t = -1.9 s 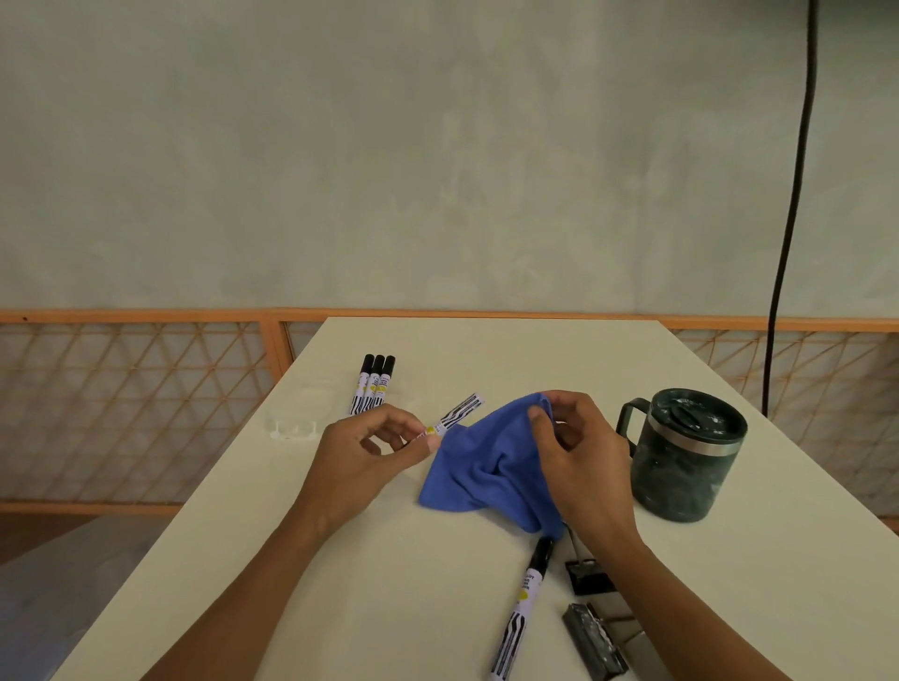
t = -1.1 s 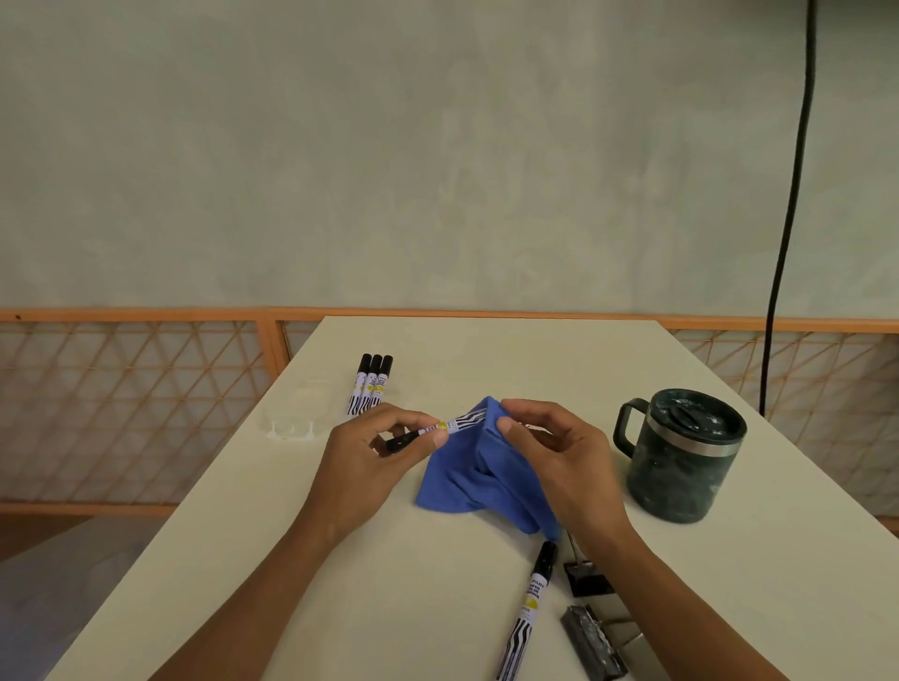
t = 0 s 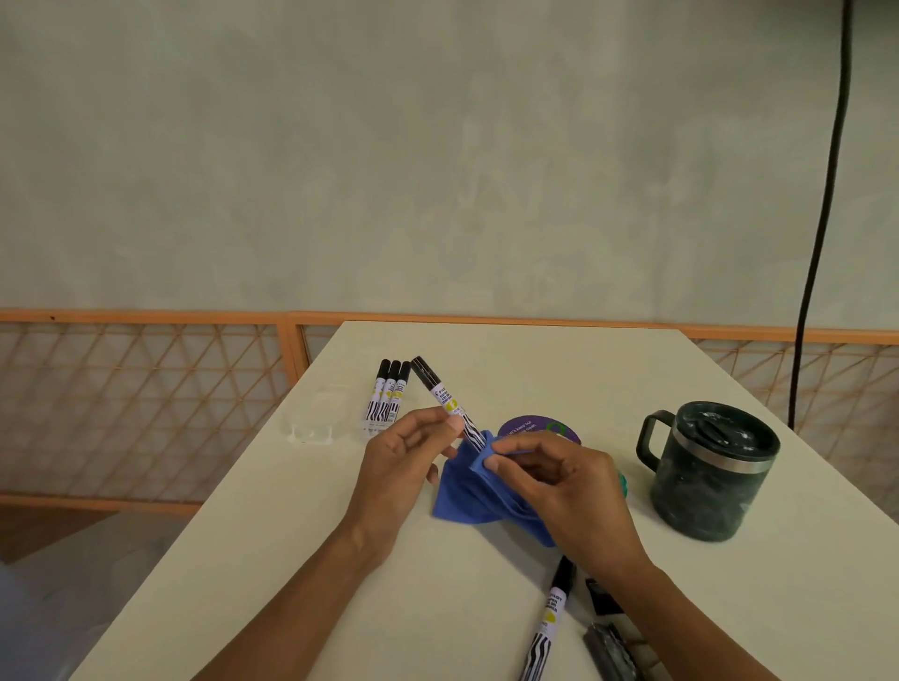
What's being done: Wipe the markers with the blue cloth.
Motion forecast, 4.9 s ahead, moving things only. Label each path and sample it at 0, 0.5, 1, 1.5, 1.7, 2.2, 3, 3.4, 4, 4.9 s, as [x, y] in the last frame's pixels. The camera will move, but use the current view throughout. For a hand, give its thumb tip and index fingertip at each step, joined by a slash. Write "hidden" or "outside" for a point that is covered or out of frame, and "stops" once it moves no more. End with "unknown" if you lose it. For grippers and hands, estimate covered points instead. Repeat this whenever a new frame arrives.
blue cloth: [485, 489] [519, 470] [519, 479] [516, 485] [514, 486] [513, 478] [512, 485] [514, 480] stops
white marker with black cap: [451, 404] [456, 418] [481, 450] [484, 456] [483, 460] [473, 445] [472, 448] [473, 443] [480, 450] [484, 454]
left hand: [453, 424]/[454, 420] [442, 428]/[461, 427] [465, 452]/[477, 455] [472, 459]/[483, 457] [468, 464]/[483, 461] [460, 455]/[469, 439] [464, 456]/[475, 435] [463, 453]/[475, 432] [476, 455]/[479, 440] [479, 464]/[481, 455]
right hand: [499, 465]/[497, 451] [564, 412]/[563, 406] [548, 418]/[548, 414] [544, 423]/[543, 417] [524, 434]/[533, 420] [554, 410]/[535, 403] [520, 438]/[537, 420] [544, 411]/[540, 417] [545, 418]/[546, 415] [532, 415]/[542, 411]

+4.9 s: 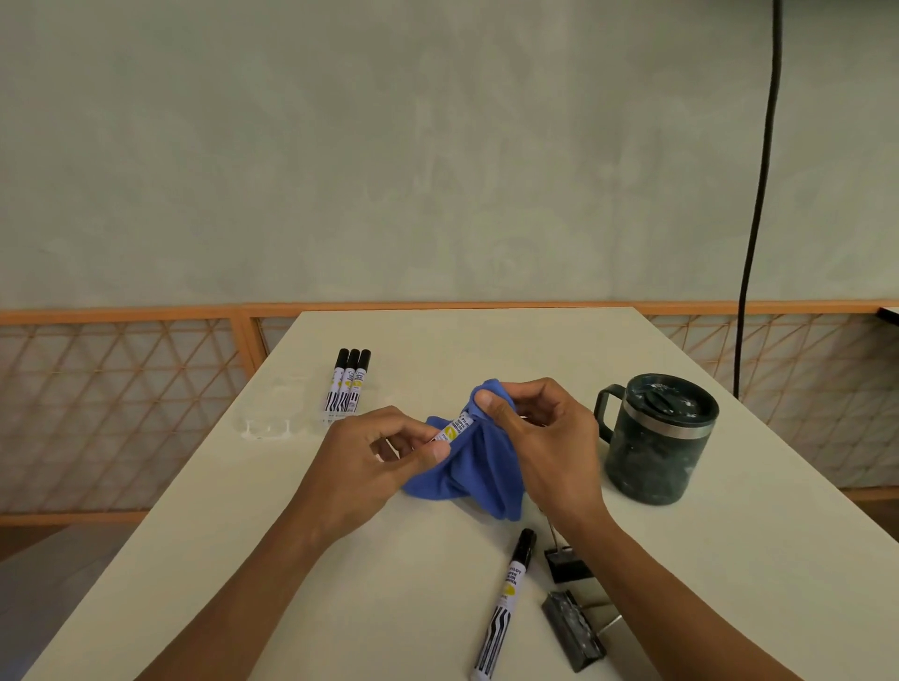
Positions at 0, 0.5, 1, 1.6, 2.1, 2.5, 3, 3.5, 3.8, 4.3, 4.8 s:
right hand: [487, 396]/[498, 391] [509, 378]/[509, 384] [491, 392]/[499, 395] [486, 393]/[497, 396] [476, 403]/[496, 396] [478, 394]/[496, 401] [478, 389]/[506, 402] [482, 380]/[523, 409] [505, 366]/[513, 384] [477, 401]/[495, 388] [512, 373]/[516, 381]

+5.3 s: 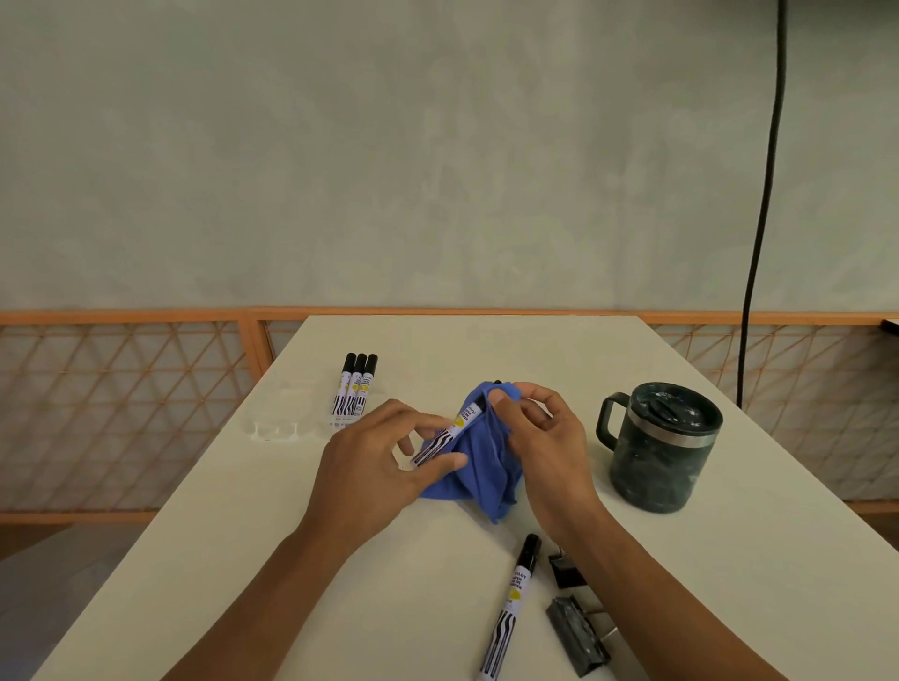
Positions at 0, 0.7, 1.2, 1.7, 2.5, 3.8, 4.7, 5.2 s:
blue cloth: [482, 456] [462, 461] [451, 467] [455, 466] [458, 467] [451, 468] [472, 466] [479, 462]
white marker with black cap: [455, 428] [483, 421] [462, 437] [448, 424] [414, 403] [415, 386] [440, 434] [449, 440]
left hand: [459, 458]/[448, 428] [403, 396]/[406, 410] [411, 401]/[410, 422] [392, 397]/[400, 398] [359, 381]/[369, 367] [410, 397]/[416, 402] [428, 434]/[438, 440] [437, 434]/[453, 445]
right hand: [498, 393]/[508, 389] [482, 406]/[479, 399] [451, 434]/[444, 417] [460, 429]/[454, 429] [469, 425]/[460, 422] [463, 439]/[463, 422] [492, 404]/[492, 396] [511, 386]/[510, 388]

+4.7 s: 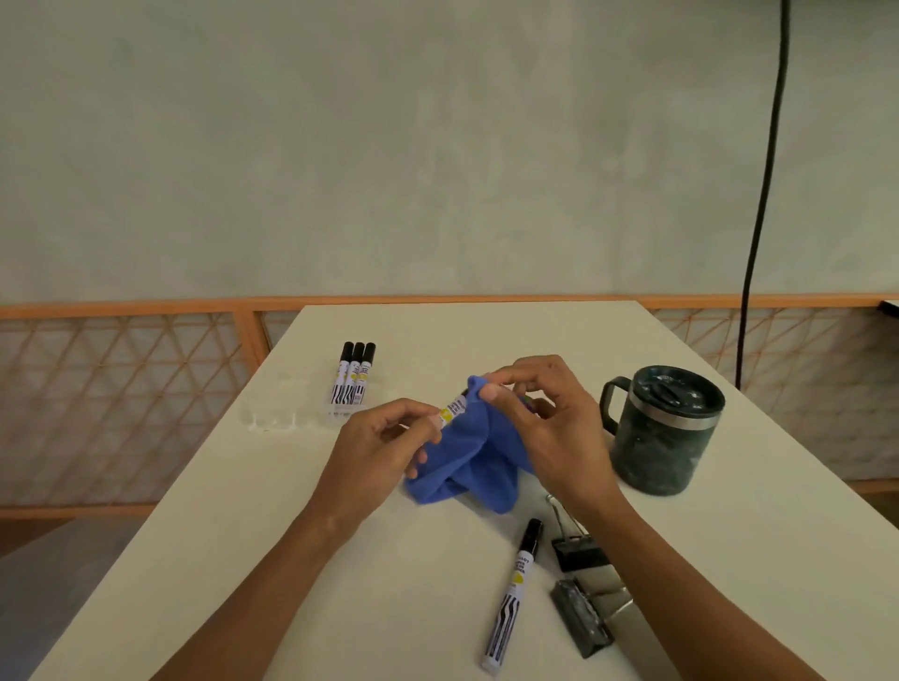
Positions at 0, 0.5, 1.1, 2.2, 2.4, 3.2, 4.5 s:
right hand: [493, 389]/[493, 381] [512, 371]/[511, 374] [493, 378]/[494, 371] [482, 377]/[495, 367] [487, 374]/[491, 365] [492, 369]/[494, 364] [508, 364]/[506, 360]

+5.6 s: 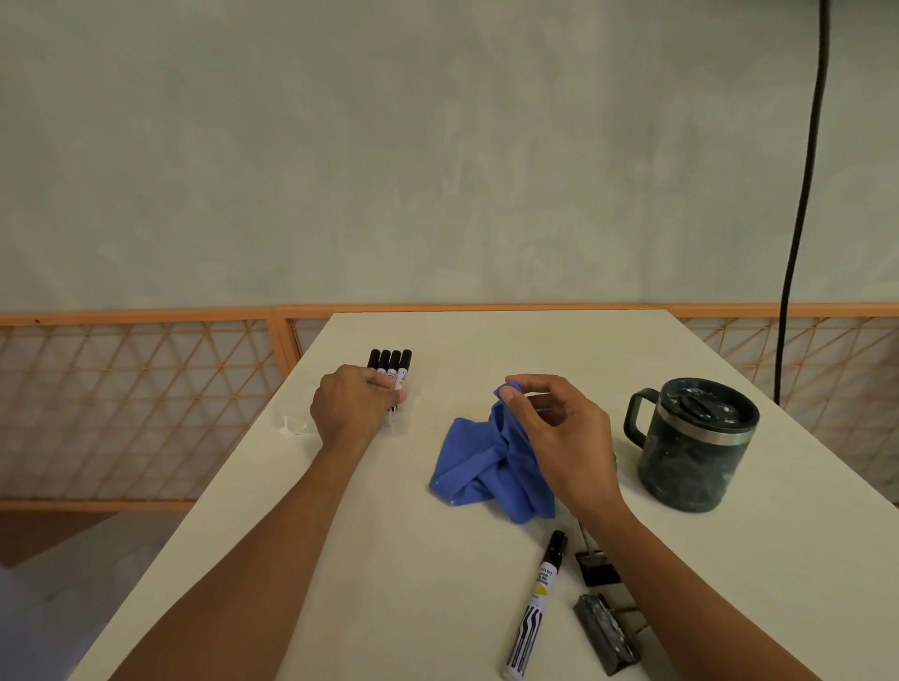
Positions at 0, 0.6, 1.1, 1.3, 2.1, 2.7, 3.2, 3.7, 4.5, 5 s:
white marker with black cap: [537, 602] [537, 602] [537, 602] [534, 606] [438, 416] [444, 408] [450, 395] [433, 403] [456, 412] [464, 427]
left hand: [402, 390]/[389, 381] [400, 390]/[387, 383] [557, 561]/[493, 551] [566, 582]/[504, 560] [423, 406]/[429, 422] [411, 395]/[427, 401] [428, 406]/[425, 394] [432, 409]/[434, 399] [454, 418]/[451, 405] [466, 437]/[461, 421]
right hand: [516, 388]/[513, 382] [524, 378]/[520, 370] [546, 389]/[530, 385] [540, 397]/[521, 393] [508, 424]/[496, 415] [495, 428]/[497, 409] [501, 420]/[504, 404] [505, 428]/[505, 407] [504, 422]/[510, 409] [515, 402]/[512, 385]

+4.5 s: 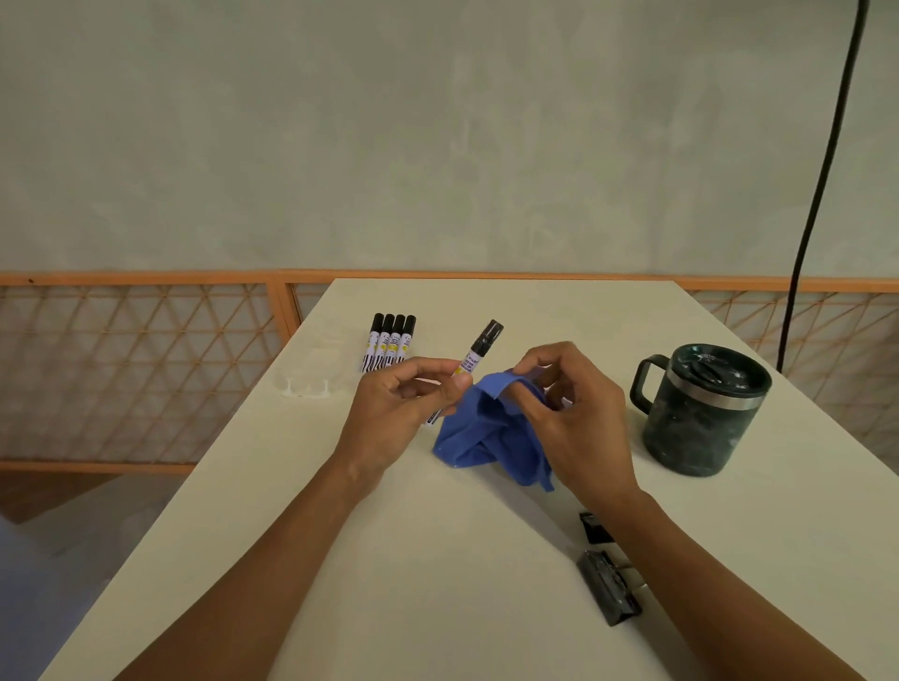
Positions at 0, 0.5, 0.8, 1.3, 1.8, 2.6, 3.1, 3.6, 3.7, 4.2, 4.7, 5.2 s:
blue cloth: [492, 428] [503, 421] [510, 413] [514, 421] [505, 423] [504, 425] [502, 423] [515, 415] [511, 420] [508, 421] [508, 426] [503, 418]
white marker with black cap: [464, 372] [472, 388] [473, 382] [479, 392] [475, 391] [478, 393] [473, 393] [465, 380] [462, 375] [463, 370] [480, 394] [471, 381]
left hand: [462, 378]/[459, 366] [474, 397]/[469, 382] [474, 389]/[468, 375] [490, 402]/[477, 390] [482, 401]/[472, 390] [480, 407]/[474, 399] [474, 406]/[467, 393] [467, 390]/[459, 382] [466, 386]/[457, 378] [465, 385]/[453, 372] [484, 407]/[467, 399] [470, 398]/[456, 390]
right hand: [513, 383]/[520, 369] [524, 363]/[522, 346] [550, 348]/[531, 344] [536, 357]/[526, 352] [513, 363]/[520, 350] [515, 365]/[519, 350] [507, 368]/[513, 349] [558, 341]/[550, 335] [547, 353]/[538, 337] [530, 357]/[536, 348] [515, 362]/[530, 348] [554, 343]/[546, 353]

